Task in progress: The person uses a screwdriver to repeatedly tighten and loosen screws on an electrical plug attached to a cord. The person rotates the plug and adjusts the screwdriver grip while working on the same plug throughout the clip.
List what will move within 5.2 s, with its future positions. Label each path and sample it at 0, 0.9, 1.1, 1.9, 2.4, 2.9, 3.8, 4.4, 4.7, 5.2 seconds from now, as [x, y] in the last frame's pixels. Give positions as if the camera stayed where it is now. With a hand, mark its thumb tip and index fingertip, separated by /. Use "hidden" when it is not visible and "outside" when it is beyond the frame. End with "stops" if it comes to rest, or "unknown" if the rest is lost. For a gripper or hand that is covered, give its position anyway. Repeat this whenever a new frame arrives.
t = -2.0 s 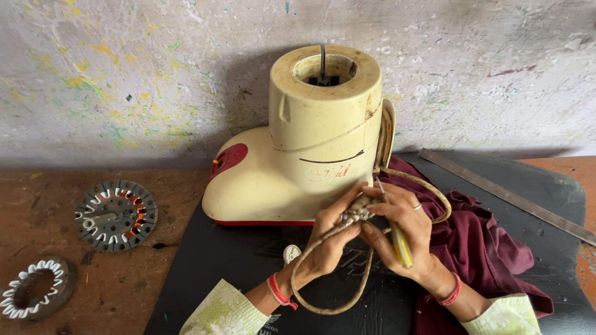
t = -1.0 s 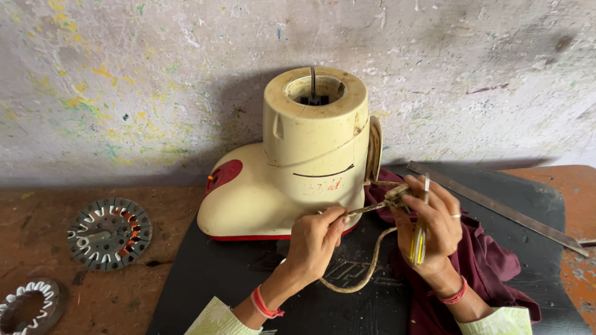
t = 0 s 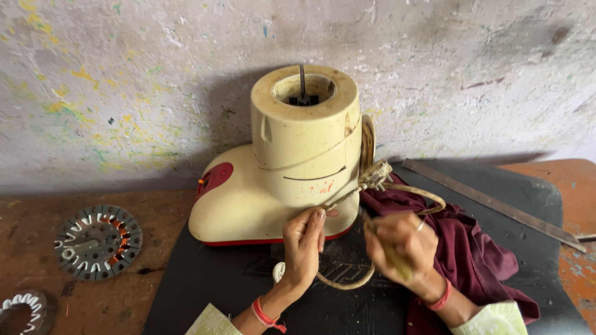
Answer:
yellow-handled screwdriver: [389, 249] [357, 259] [380, 247] [375, 248] [382, 245] [374, 251] [389, 247] [383, 245] [375, 250] [380, 247]
dirty white plug with cord: [375, 175] [374, 179] [377, 180] [373, 179] [374, 184] [366, 174] [362, 180] [364, 184] [363, 184] [369, 190]
left hand: [320, 208]/[338, 215] [325, 211]/[336, 212] [323, 211]/[336, 213] [321, 211]/[335, 214] [335, 216]/[349, 213] [327, 212]/[343, 210] [334, 214]/[343, 207] [335, 215]/[343, 209] [331, 213]/[343, 211] [329, 213]/[345, 213]
right hand: [368, 226]/[384, 232] [339, 235]/[343, 235] [359, 223]/[364, 218] [355, 226]/[359, 224] [362, 228]/[378, 224] [351, 234]/[362, 231] [365, 226]/[378, 223] [357, 217]/[365, 214] [349, 225]/[355, 222] [355, 220]/[355, 221]

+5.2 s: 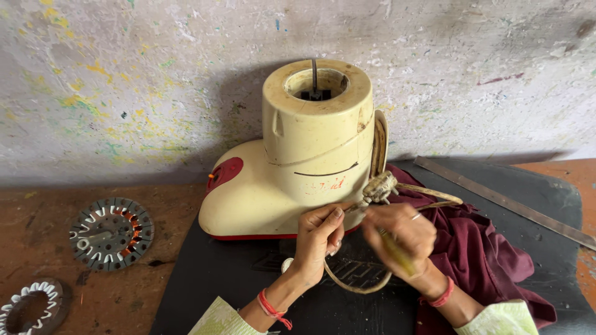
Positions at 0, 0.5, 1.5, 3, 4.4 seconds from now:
yellow-handled screwdriver: [391, 245] [382, 250] [402, 239] [396, 251] [412, 246]
dirty white plug with cord: [380, 187] [377, 183] [375, 180] [378, 183] [372, 173]
right hand: [366, 216]/[366, 218] [361, 225]/[365, 223] [371, 214]/[375, 213] [367, 222]/[371, 223] [383, 217]/[387, 217]

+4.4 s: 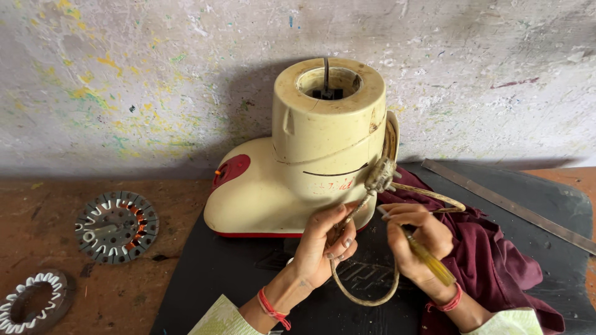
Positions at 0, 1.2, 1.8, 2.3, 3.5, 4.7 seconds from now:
yellow-handled screwdriver: [420, 250] [434, 245] [413, 252] [410, 256] [416, 257] [418, 256]
dirty white plug with cord: [381, 175] [362, 206] stops
left hand: [339, 208]/[360, 209] [362, 222]/[361, 227] [366, 230]/[362, 226] [363, 229]/[360, 224] [360, 225]/[353, 225] [368, 224]/[367, 218]
right hand: [391, 220]/[395, 220] [412, 217]/[424, 211] [379, 227]/[391, 228] [378, 228]/[386, 235] [387, 220]/[393, 226] [386, 221]/[396, 225]

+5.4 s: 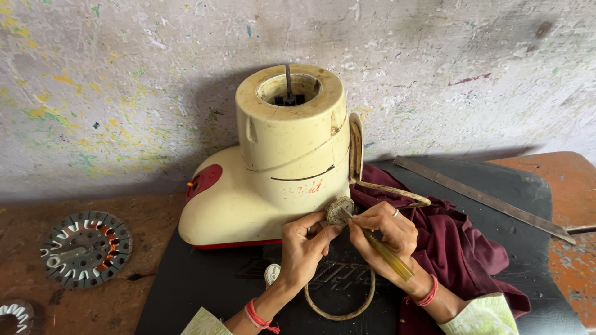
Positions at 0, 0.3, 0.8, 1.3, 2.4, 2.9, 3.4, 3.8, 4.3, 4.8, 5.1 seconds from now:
yellow-handled screwdriver: [379, 247] [383, 244] [390, 251] [403, 235] [377, 246] [380, 244] [385, 252] [395, 215] [393, 203] stops
left hand: [341, 227]/[341, 220] [340, 227]/[339, 220] [342, 230]/[340, 221] [332, 220]/[335, 237] [325, 216]/[332, 238] [326, 216]/[328, 242] [326, 215]/[329, 240] [328, 215]/[336, 240] stops
right hand: [353, 220]/[361, 223] [355, 217]/[360, 217] [360, 223]/[365, 221] [364, 211]/[373, 210] [345, 228]/[343, 216] [349, 222]/[350, 213] [348, 228]/[351, 225] [358, 211]/[352, 206] [357, 209]/[358, 199] [361, 207]/[367, 201] [363, 205]/[369, 199]

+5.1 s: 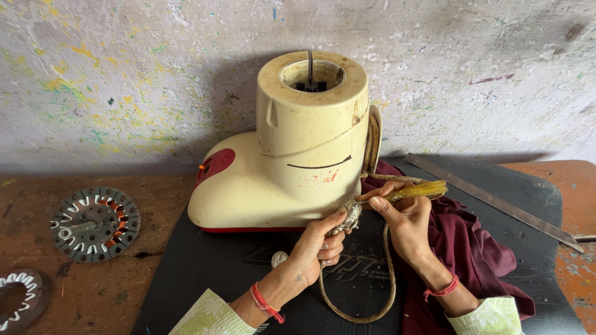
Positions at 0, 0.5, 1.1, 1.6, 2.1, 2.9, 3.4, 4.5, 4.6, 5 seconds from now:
yellow-handled screwdriver: [406, 194] [402, 199] [402, 206] [402, 203] [404, 201] [402, 204] [404, 201] [409, 213] [415, 213] [416, 234]
left hand: [341, 210]/[345, 234] [338, 208]/[347, 234] [339, 209]/[347, 234] [339, 209]/[347, 233] [338, 207]/[347, 233] [339, 209]/[347, 235] [337, 207]/[347, 232] [357, 228]/[360, 235] [360, 228]/[359, 228] [353, 223]/[343, 192]
right hand: [375, 198]/[381, 193] [366, 208]/[374, 203] [365, 211]/[374, 207] [365, 215]/[372, 208] [366, 212]/[373, 206] [365, 215]/[371, 208] [367, 212]/[374, 207] [372, 209]/[382, 204] [375, 207]/[386, 199] [379, 208]/[387, 207]

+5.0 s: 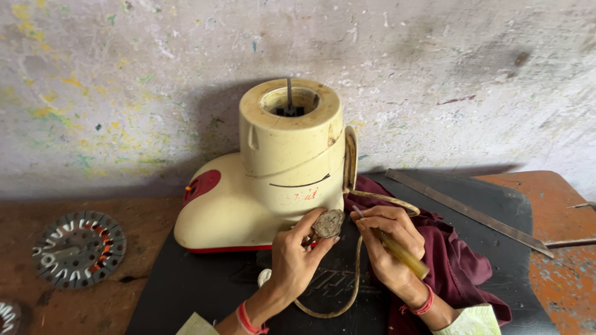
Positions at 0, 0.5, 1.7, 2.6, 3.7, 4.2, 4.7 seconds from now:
yellow-handled screwdriver: [393, 246] [375, 249] [381, 247] [370, 259] [373, 255] [390, 243] [371, 263]
right hand: [358, 221]/[364, 220] [342, 234]/[348, 228] [349, 225]/[358, 223] [335, 237]/[341, 235] [336, 235]/[345, 234] [368, 220]/[369, 215] [351, 238]/[363, 245]

